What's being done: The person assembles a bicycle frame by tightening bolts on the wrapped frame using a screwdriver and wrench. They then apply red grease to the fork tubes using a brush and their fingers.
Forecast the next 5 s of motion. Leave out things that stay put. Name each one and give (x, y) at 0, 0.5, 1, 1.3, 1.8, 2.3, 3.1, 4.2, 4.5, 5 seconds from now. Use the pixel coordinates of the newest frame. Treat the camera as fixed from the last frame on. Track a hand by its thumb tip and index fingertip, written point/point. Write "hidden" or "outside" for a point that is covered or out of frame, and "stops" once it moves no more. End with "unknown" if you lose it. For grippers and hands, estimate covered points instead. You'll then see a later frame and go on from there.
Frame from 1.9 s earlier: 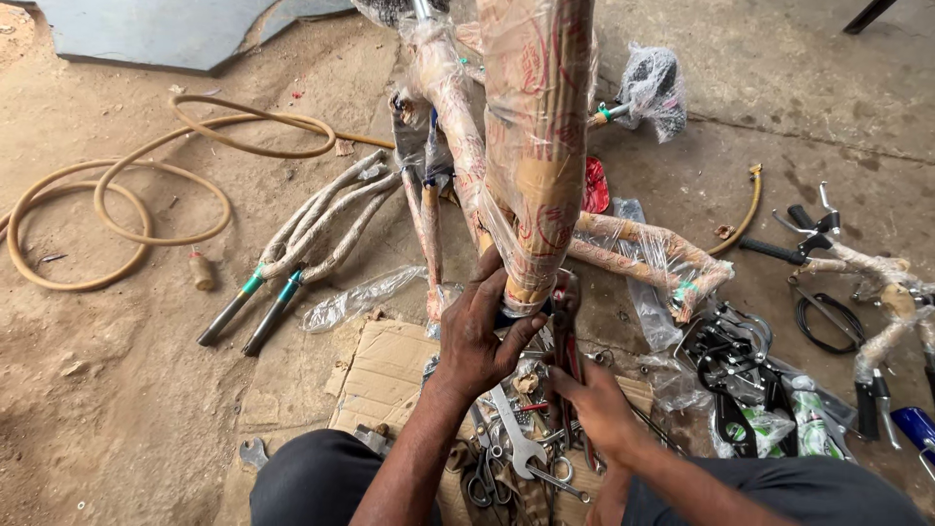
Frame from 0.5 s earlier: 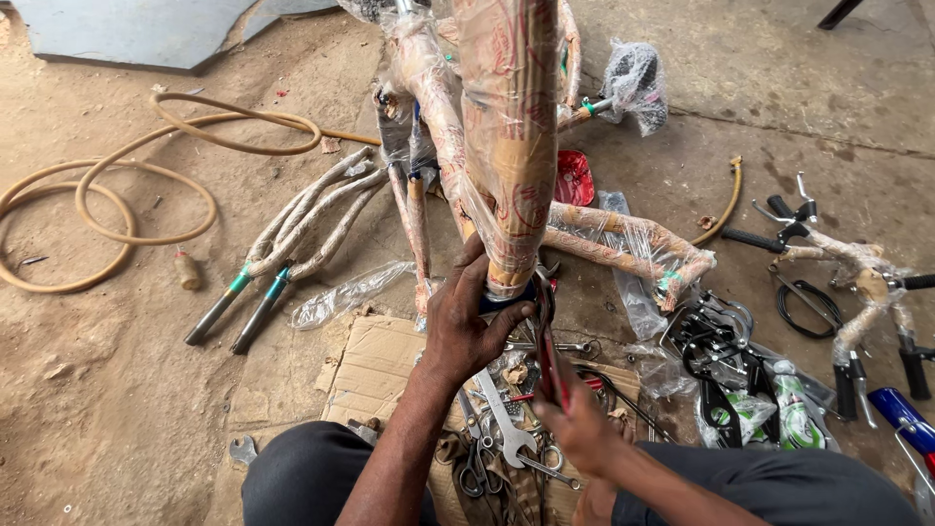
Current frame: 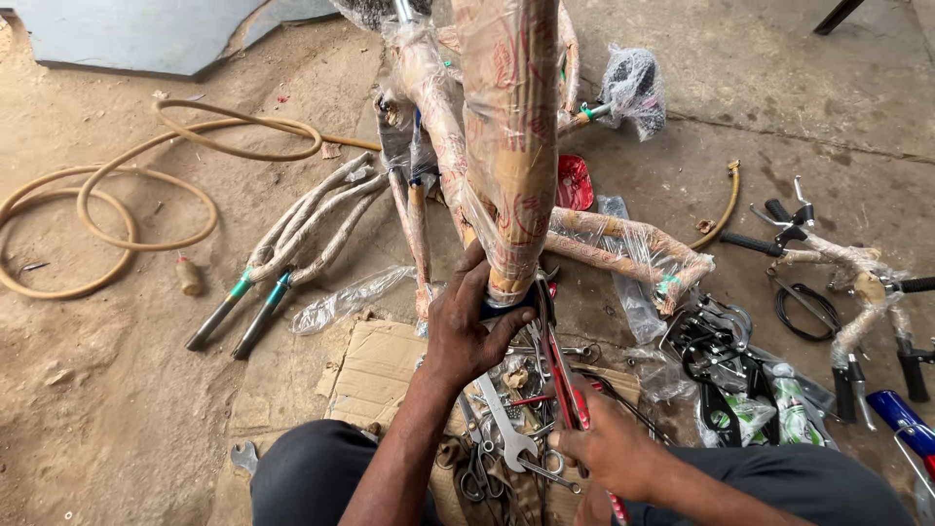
red-handled pliers: (560, 368) (562, 367) (540, 351) (538, 353) (558, 358) (547, 352) (559, 351) (549, 348) (546, 346) (513, 380)
left hand: (533, 315)/(497, 256) (533, 313)/(502, 256) (538, 311)/(502, 252) (533, 302)/(499, 248) (538, 304)/(505, 253) (535, 302)/(500, 246) (530, 300)/(499, 247) (530, 304)/(496, 245) (525, 297)/(494, 241) (521, 292)/(497, 241)
right hand: (561, 440)/(565, 416) (564, 441)/(555, 393) (533, 394)/(538, 330) (532, 377)/(533, 356) (572, 438)/(558, 401) (546, 396)/(533, 342) (573, 429)/(559, 379) (552, 396)/(544, 334) (528, 379)/(534, 329) (493, 405)/(492, 401)

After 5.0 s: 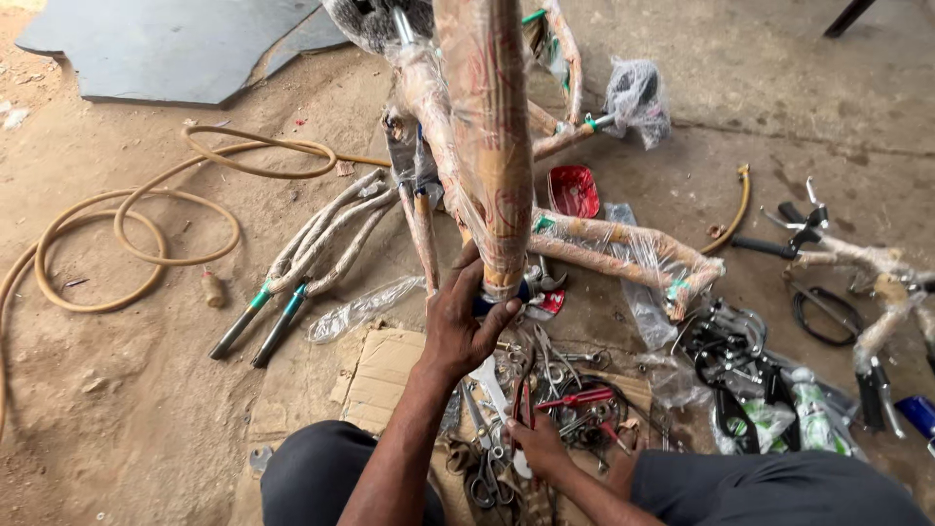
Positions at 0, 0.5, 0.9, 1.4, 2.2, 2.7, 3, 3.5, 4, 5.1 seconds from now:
wrapped blue bicycle frame with saddle: (494, 164) (498, 152) (496, 145) (495, 150) (491, 142) (486, 141) (482, 140) (489, 141) (485, 137) (490, 143)
red-handled pliers: (523, 392) (529, 362) stops
left hand: (516, 301)/(492, 252) (541, 296)/(508, 255) (540, 289)/(507, 252) (537, 287)/(509, 255) (540, 283)/(514, 253) (534, 281)/(506, 248) (540, 281)/(515, 248) (544, 277)/(516, 246) (544, 275)/(519, 246) (540, 279)/(511, 251)
right hand: (500, 416)/(500, 411) (537, 322)/(526, 297) (525, 297)/(522, 284) (540, 322)/(522, 304) (536, 317)/(521, 301) (534, 320)/(510, 299) (537, 288)/(539, 281) (531, 272)/(533, 268) (517, 280)/(517, 266) (532, 278)/(527, 270)

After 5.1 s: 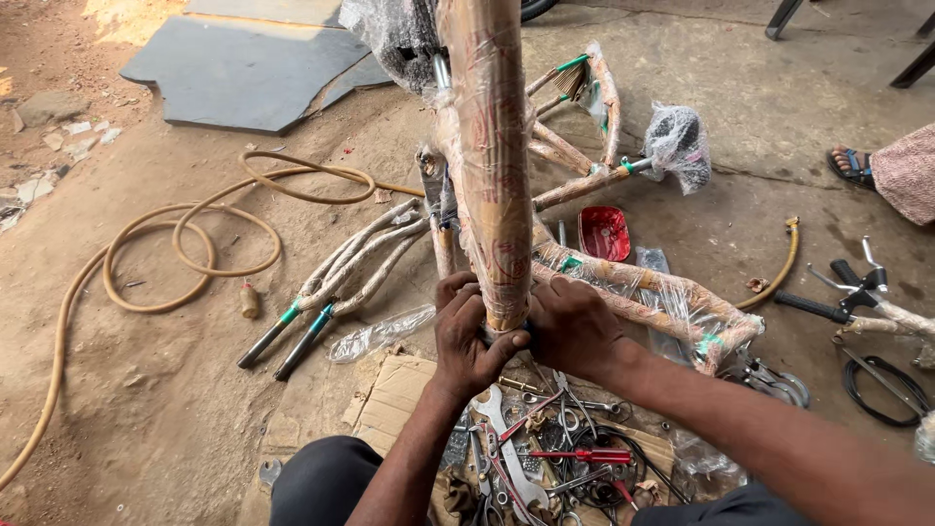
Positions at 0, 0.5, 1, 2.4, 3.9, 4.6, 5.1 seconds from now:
wrapped blue bicycle frame with saddle: (497, 193) (496, 195) (496, 203) (502, 226) (500, 234) (498, 231) (470, 226)
metal bottom bracket cup: hidden hidden hidden (540, 319) (532, 322) (552, 356) (547, 409)
left hand: (530, 338)/(508, 303) (527, 340)/(507, 308) (529, 344)/(510, 307) (470, 342)/(463, 327) (476, 347)/(469, 337) (446, 328)/(452, 316) (534, 332)/(496, 303)
right hand: (534, 330)/(529, 321) (529, 326)/(529, 313) (520, 336)/(523, 320) (555, 352)/(544, 330) (547, 358)/(532, 338) (551, 327)/(537, 354) (636, 254)/(635, 253)

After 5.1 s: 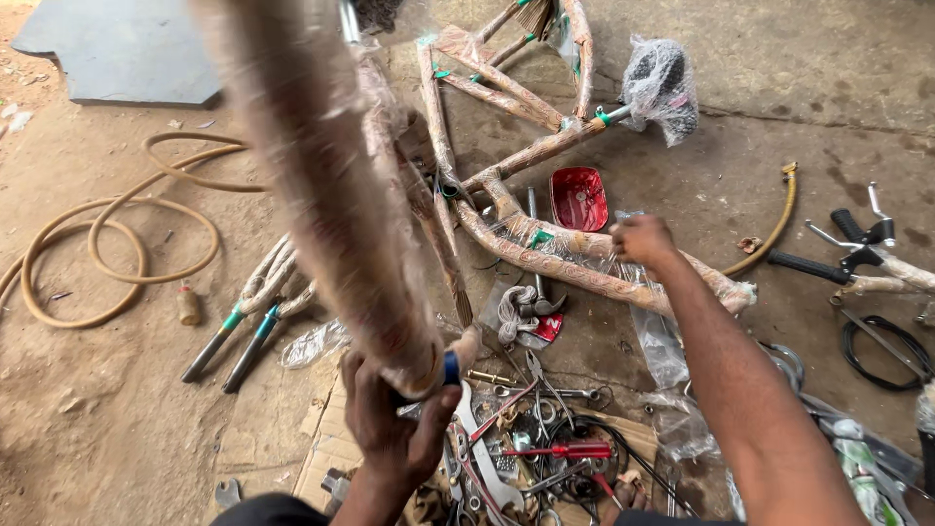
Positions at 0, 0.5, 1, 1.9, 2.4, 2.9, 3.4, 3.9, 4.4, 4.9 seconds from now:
wrapped blue bicycle frame with saddle: (351, 248) hidden hidden (349, 308) (348, 309) (356, 309) (373, 311) (355, 296) (334, 290) (339, 294)
red grease tub: (579, 199) (581, 188) (567, 188) (559, 354) (563, 350) stops
metal bottom bracket cup: (519, 403) (519, 447) stops
right hand: (606, 233)/(605, 231) (601, 194)/(611, 192) (594, 185)/(597, 182) (614, 384)/(594, 369) (598, 378)/(583, 368) (595, 410)/(571, 386) (586, 429)/(554, 406) (500, 394)/(458, 384) (489, 366)/(455, 380) (510, 440)/(457, 395)

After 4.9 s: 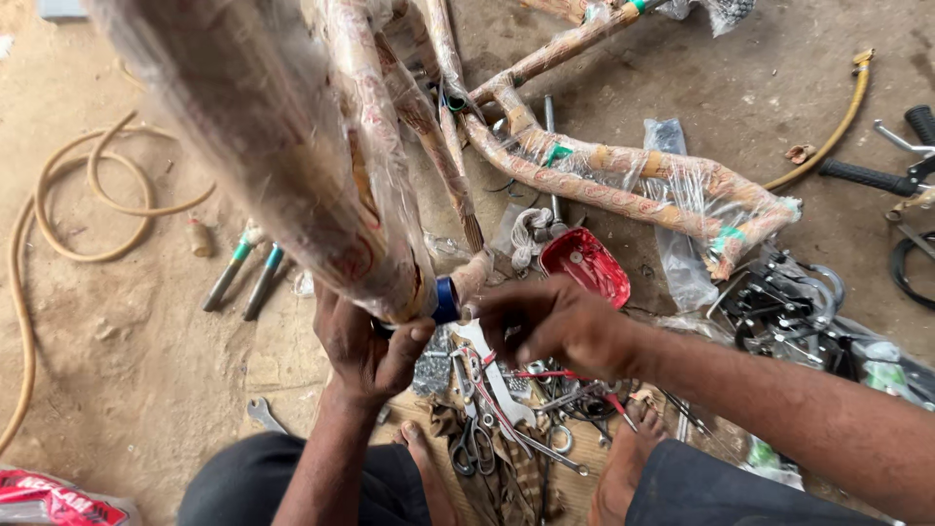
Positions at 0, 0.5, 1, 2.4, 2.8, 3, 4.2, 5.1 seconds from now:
wrapped blue bicycle frame with saddle: (314, 197) (317, 266) (353, 219) (529, 317) (515, 309) (413, 305) (419, 222) (399, 230)
left hand: (424, 325)/(394, 262) (217, 277)/(187, 99) (204, 122)/(293, 108) (899, 464)/(780, 285) (549, 180)/(547, 182) (349, 184)/(332, 151) (387, 192)/(401, 189) (378, 219)/(357, 187)
right hand: (520, 358)/(461, 312) (514, 405)/(471, 327) (445, 375)/(444, 338) (718, 352)/(705, 333) (631, 274)/(646, 233) (618, 326)/(609, 294) (583, 323)/(560, 274) (523, 294)/(492, 254)

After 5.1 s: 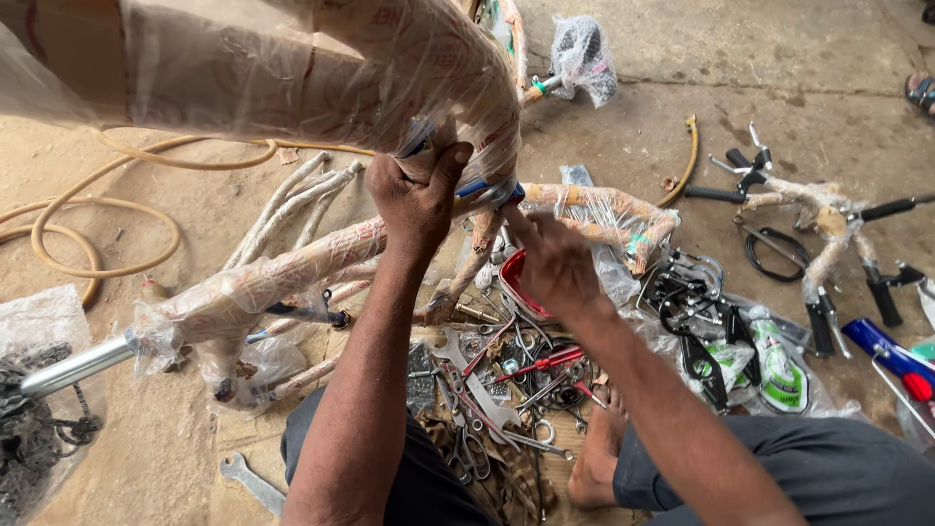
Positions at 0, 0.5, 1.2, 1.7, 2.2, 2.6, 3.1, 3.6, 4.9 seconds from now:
wrapped blue bicycle frame with saddle: (475, 161) (477, 153) (468, 163) (427, 212) (457, 169) (524, 174) (528, 367) (314, 427) outside
left hand: (467, 148)/(442, 139) (467, 147)/(447, 135) (462, 157)/(434, 141) (384, 266)/(391, 274) (312, 223)/(333, 213) (340, 206)/(356, 203) (350, 311)/(338, 321) (137, 364)/(94, 369) outside
right hand: (532, 239)/(510, 207) (492, 273)/(502, 223) (520, 237)/(514, 202) (448, 104)/(466, 46) (483, 81)/(504, 9) (634, 82)/(654, 23) outside unknown

